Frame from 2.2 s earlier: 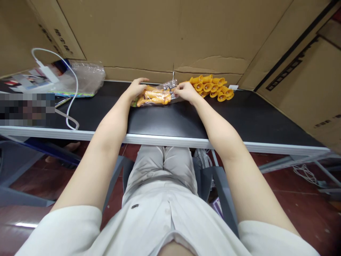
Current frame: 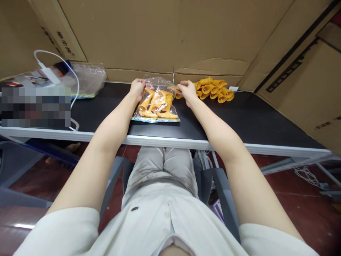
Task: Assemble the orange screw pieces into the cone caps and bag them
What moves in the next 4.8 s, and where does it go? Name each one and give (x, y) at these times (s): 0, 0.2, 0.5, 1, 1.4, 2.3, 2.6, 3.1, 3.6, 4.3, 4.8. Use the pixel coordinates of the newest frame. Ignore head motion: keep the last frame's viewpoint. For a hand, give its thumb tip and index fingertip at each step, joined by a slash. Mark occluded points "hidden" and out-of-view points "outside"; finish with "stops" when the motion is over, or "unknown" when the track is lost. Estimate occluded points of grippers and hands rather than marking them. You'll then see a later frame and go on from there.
clear bag full of orange pieces: (157, 102) (158, 102) (159, 103) (159, 103) (159, 106) (160, 107) (160, 106) (160, 107) (160, 107) (184, 69) (265, 88)
left hand: (144, 83)/(144, 80) (147, 82)/(146, 80) (146, 83)/(146, 80) (146, 84)/(147, 82) (149, 89)/(148, 87) (148, 94)/(148, 91) (149, 87)/(145, 86) (150, 91)/(149, 85) (158, 85)/(156, 78) (142, 79)/(140, 74) (142, 89)/(143, 79)
right hand: (178, 86)/(178, 83) (178, 89)/(178, 85) (179, 87)/(178, 90) (176, 93)/(176, 93) (176, 92)/(176, 91) (180, 96)/(177, 97) (175, 93)/(178, 96) (174, 96)/(176, 93) (172, 97)/(174, 97) (203, 69)/(200, 67) (230, 76)/(223, 82)

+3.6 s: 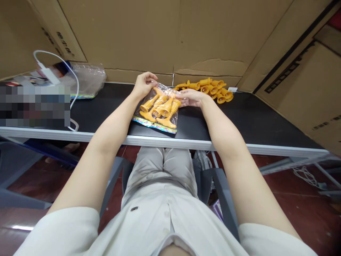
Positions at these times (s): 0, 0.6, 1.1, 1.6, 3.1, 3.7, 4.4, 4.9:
clear bag full of orange pieces: (159, 107) (184, 70) (264, 89) (244, 93) (240, 97) stops
clear bag with blue header: hidden hidden hidden hidden (87, 80) (87, 80) (89, 80) (90, 72)
left hand: (158, 86)/(155, 79) (142, 80)/(140, 74) (142, 89)/(143, 79) (144, 89)/(144, 82) (141, 90)/(145, 89) (123, 97)/(108, 88) (98, 97)/(92, 89) (103, 82)/(101, 77)
right hand: (171, 97)/(174, 97) (202, 70)/(200, 68) (229, 77)/(222, 83) (235, 98)/(240, 93) (177, 102)/(173, 98) stops

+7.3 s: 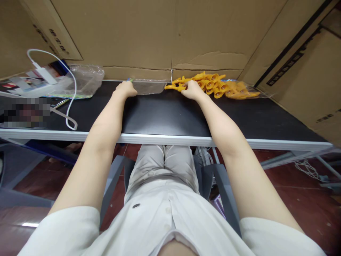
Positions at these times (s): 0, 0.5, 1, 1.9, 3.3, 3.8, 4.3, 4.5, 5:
clear bag with blue header: (144, 87) (142, 88) (139, 89) (139, 88) (150, 91) (153, 90) (162, 92) stops
orange cone with screw piece: (176, 88) (170, 91) (171, 94) (171, 94) (164, 94) (162, 93) (163, 92) (160, 93) (158, 95)
right hand: (178, 92)/(179, 89) (174, 96)/(174, 90) (177, 99)/(176, 95) (180, 98)/(176, 96) (170, 98)/(169, 95) (167, 97)/(168, 93) (164, 98)/(170, 93) (166, 99)/(167, 95) (165, 101)/(165, 95)

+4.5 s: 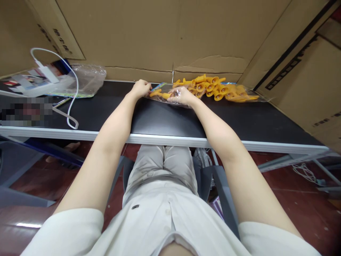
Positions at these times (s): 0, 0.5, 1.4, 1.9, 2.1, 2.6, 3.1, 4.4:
clear bag with blue header: (165, 95) (164, 94) (165, 95) (165, 96) (165, 96) (164, 95) (163, 94) (155, 92)
orange cone with screw piece: (161, 95) (159, 96) (161, 97) (160, 99) (160, 99) (158, 98) (157, 97) (148, 94)
orange cone with screw piece: hidden hidden hidden hidden (182, 84) (182, 84) (182, 84) (191, 88)
left hand: (148, 87)/(152, 90) (147, 85)/(151, 89) (154, 91)/(154, 94) (154, 92)/(155, 94) (154, 93)/(154, 94) (153, 93)/(152, 93) (151, 93)/(150, 92) (145, 90)/(139, 86)
right hand: (167, 100)/(168, 96) (166, 102)/(166, 97) (168, 101)/(168, 94) (167, 100)/(167, 93) (168, 100)/(167, 93) (165, 102)/(164, 97) (165, 100)/(163, 96) (188, 85)/(189, 78)

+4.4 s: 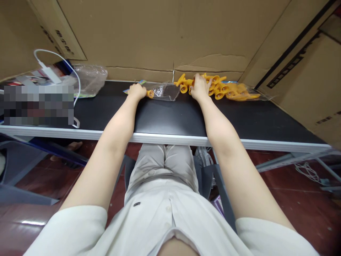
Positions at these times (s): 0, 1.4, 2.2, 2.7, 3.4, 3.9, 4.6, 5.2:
clear bag with blue header: (156, 91) (162, 94) (163, 94) (163, 95) (162, 94) (160, 94) stops
orange cone with screw piece: (149, 93) (156, 98) (158, 97) (156, 99) (155, 97) stops
orange cone with screw piece: (192, 87) (164, 91) (161, 90) (159, 90) stops
left hand: (146, 90)/(140, 85) (152, 92)/(152, 93) (152, 87)/(155, 87) (151, 86)/(154, 86) (151, 86)/(153, 90) (150, 90)/(151, 91) (149, 91)/(150, 90) (153, 89)/(153, 88)
right hand: (189, 84)/(190, 77) (171, 97)/(168, 93) (169, 96)/(166, 88) (158, 102)/(159, 100) (162, 98)/(162, 98) (165, 98)/(162, 98) (159, 105)/(155, 102) (164, 103)/(156, 98)

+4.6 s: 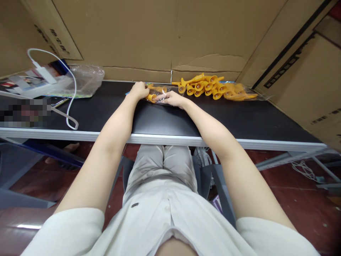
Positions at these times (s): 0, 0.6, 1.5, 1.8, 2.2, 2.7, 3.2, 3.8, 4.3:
clear bag with blue header: (157, 94) (156, 94) (151, 93) (148, 91) (148, 91) (148, 92) (148, 91) (152, 94) (153, 95)
orange cone with screw piece: (151, 98) (151, 97) (147, 97) (144, 96) (144, 96) (144, 96) (145, 96) (147, 98) (148, 100)
orange cone with screw piece: (156, 89) (156, 89) (151, 89) (148, 87) (148, 87) (147, 87) (148, 88) (151, 90) (153, 91)
orange cone with screw piece: (182, 88) (182, 88) (180, 89) (180, 89) (173, 94) (173, 94) (170, 89) (172, 94) (169, 90)
left hand: (147, 91)/(148, 90) (151, 89)/(151, 88) (146, 89)/(146, 89) (141, 90)/(141, 89) (142, 91)/(141, 89) (141, 90)/(141, 90) (142, 91)/(142, 89) (144, 89)/(142, 87) (149, 90)/(150, 90)
right hand: (157, 105)/(153, 102) (162, 103)/(154, 98) (172, 88)/(168, 89) (180, 94)/(177, 87) (173, 90)/(170, 91) (176, 96)/(169, 92) (168, 94)/(168, 88) (174, 99)/(176, 95) (178, 93)/(177, 90)

